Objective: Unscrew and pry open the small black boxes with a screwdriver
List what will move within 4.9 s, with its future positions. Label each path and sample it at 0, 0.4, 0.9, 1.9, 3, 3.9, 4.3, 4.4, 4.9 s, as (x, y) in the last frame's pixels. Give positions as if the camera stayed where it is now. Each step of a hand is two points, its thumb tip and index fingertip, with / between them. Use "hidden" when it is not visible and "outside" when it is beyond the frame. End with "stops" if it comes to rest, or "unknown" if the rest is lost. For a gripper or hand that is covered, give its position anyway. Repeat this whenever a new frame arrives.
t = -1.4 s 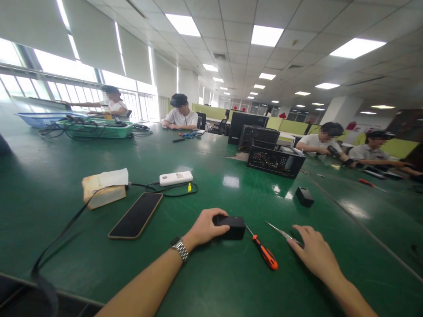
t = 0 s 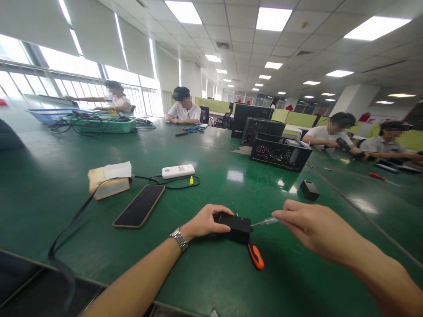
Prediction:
flat black box lid: (236, 222) (233, 224) (233, 224) (233, 225) hidden (109, 190) (109, 190) (109, 190) (160, 193)
clear-handled tester screwdriver: (266, 221) (271, 231) (275, 240) (261, 231) (255, 227) (274, 228) stops
left hand: (230, 231)/(232, 218) (232, 234)/(235, 220) (232, 234)/(235, 220) (232, 235)/(235, 221) (236, 235)/(236, 221) (141, 193)/(137, 193) (101, 202)/(81, 202) (107, 199)/(85, 196) (166, 188)/(165, 187)
right hand: (280, 220)/(272, 221) (287, 236)/(276, 228) (289, 245)/(280, 237) (267, 226)/(262, 227) (263, 228)/(266, 245) (281, 232)/(284, 228) (274, 236)/(275, 229) (275, 236)/(276, 229) (268, 216)/(264, 206)

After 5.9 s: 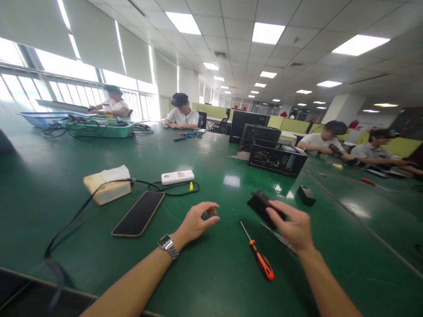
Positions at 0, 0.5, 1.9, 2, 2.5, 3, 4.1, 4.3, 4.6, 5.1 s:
small black box: (266, 210) (331, 221) (339, 225) stops
small black box: (306, 195) (306, 195) (286, 195) (263, 204) (228, 227) (232, 219) (240, 230) (239, 226) (242, 226) (244, 229)
flat black box lid: (264, 205) (332, 217) (341, 221) stops
flat black box lid: (307, 192) (307, 192) (288, 192) (265, 200) (227, 224) (232, 216) (240, 226) (239, 223) (242, 223) (245, 226)
orange and black screwdriver: (259, 256) (259, 256) (259, 256) (259, 256) (259, 256) (269, 213) (262, 206) (256, 197) (274, 208) (271, 215)
left hand: (221, 220)/(221, 208) (222, 215)/(221, 213) (234, 215)/(235, 200) (237, 220)/(236, 195) (223, 237)/(226, 222) (228, 230)/(228, 217) (236, 238)/(236, 224) (237, 236)/(234, 223) (239, 238)/(236, 224) (241, 241)/(239, 226)
right hand: (263, 219)/(260, 210) (333, 219)/(340, 225) (285, 204)/(286, 199) (275, 214)/(272, 205) (252, 246)/(256, 234) (273, 218)/(269, 224) (254, 195)/(267, 202) (251, 187)/(256, 190) (280, 195)/(278, 202) (279, 202)/(277, 208)

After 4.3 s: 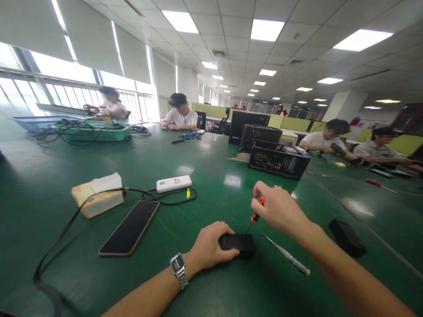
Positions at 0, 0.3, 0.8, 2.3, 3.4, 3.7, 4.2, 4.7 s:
small black box: (238, 246) (242, 246) (245, 249) (224, 229) (230, 238) (231, 240) (233, 243) (232, 245)
flat black box lid: (238, 241) (242, 242) (244, 244) (224, 224) (230, 232) (231, 233) (233, 237) (233, 239)
orange and black screwdriver: (256, 214) (277, 225) (273, 233) (275, 229) (269, 237) stops
clear-handled tester screwdriver: (288, 255) (288, 255) (288, 255) (288, 255) (275, 247) (273, 250) (275, 250) (266, 248)
left hand: (236, 255)/(233, 239) (238, 257)/(235, 239) (240, 260)/(239, 243) (222, 233)/(220, 221) (228, 240)/(228, 228) (229, 243)/(230, 230) (231, 246)/(232, 234) (232, 249)/(232, 235)
right hand: (251, 200)/(256, 203) (283, 210)/(281, 216) (282, 217)/(280, 224) (280, 236)/(277, 230) (289, 248)/(289, 253) (286, 250)/(286, 255) (290, 246)/(288, 251) (277, 246)/(278, 255)

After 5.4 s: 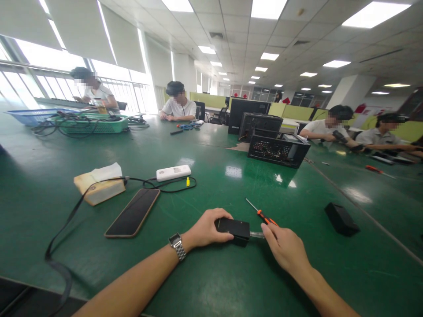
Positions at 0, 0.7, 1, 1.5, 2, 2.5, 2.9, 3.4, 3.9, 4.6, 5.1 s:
flat black box lid: (235, 226) (234, 226) (235, 224) (234, 225) (235, 224) (235, 223) (257, 212) (280, 201) (339, 250) stops
clear-handled tester screwdriver: (258, 235) (256, 235) (256, 234) (256, 235) (256, 234) (254, 234) (253, 235) (251, 232) (250, 232) (257, 228) (257, 246)
right hand: (264, 226)/(269, 242) (262, 227)/(269, 247) (261, 228)/(264, 247) (261, 227)/(264, 246) (260, 227)/(263, 246) (259, 226)/(266, 251) (259, 225)/(264, 249) (257, 227)/(261, 252) (258, 227)/(261, 251) (266, 226)/(276, 246) unknown

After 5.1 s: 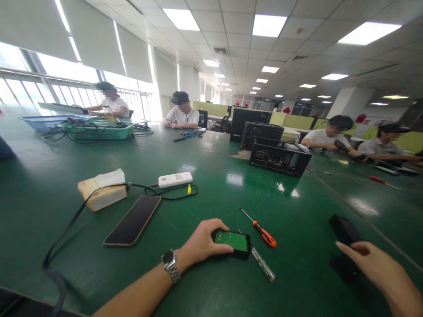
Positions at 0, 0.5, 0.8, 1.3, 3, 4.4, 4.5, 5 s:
small black box: (346, 232) (346, 232) (346, 232) (346, 232) (346, 232) (234, 251) stops
small black box: (233, 244) (235, 247) (232, 247) (230, 245) hidden (312, 194) stops
flat black box lid: (348, 228) (348, 228) (348, 228) (348, 228) (348, 228) (234, 245) stops
flat black box lid: (345, 267) (309, 250) (236, 229) (229, 239) hidden (313, 190) stops
orange and black screwdriver: (261, 231) (261, 231) (261, 231) (261, 231) (261, 231) (287, 220) (285, 228) (278, 229)
left hand: (234, 253)/(227, 235) (238, 264)/(236, 232) (236, 258)/(231, 222) (233, 255)/(231, 233) (223, 229)/(223, 225) (230, 260)/(231, 239) stops

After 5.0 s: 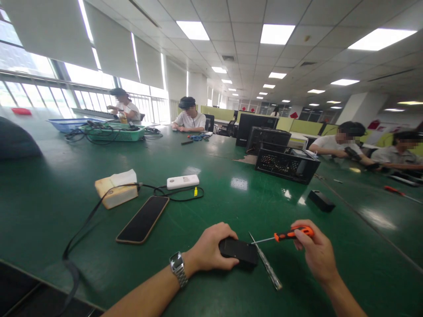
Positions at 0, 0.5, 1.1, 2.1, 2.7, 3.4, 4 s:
orange and black screwdriver: (286, 235) (270, 220) (267, 216) (259, 224) (259, 233) (258, 231) (270, 231)
left hand: (237, 264)/(238, 245) (238, 270)/(239, 248) (237, 259)/(237, 240) (240, 261)/(240, 240) (240, 261)/(241, 241) (240, 261)/(240, 240) (238, 255)/(235, 238)
right hand: (297, 229)/(294, 230) (274, 215)/(264, 206) (266, 205)/(270, 214) (258, 210)/(263, 219) (260, 232)/(252, 226) (261, 218)/(253, 216) (285, 233)/(279, 227)

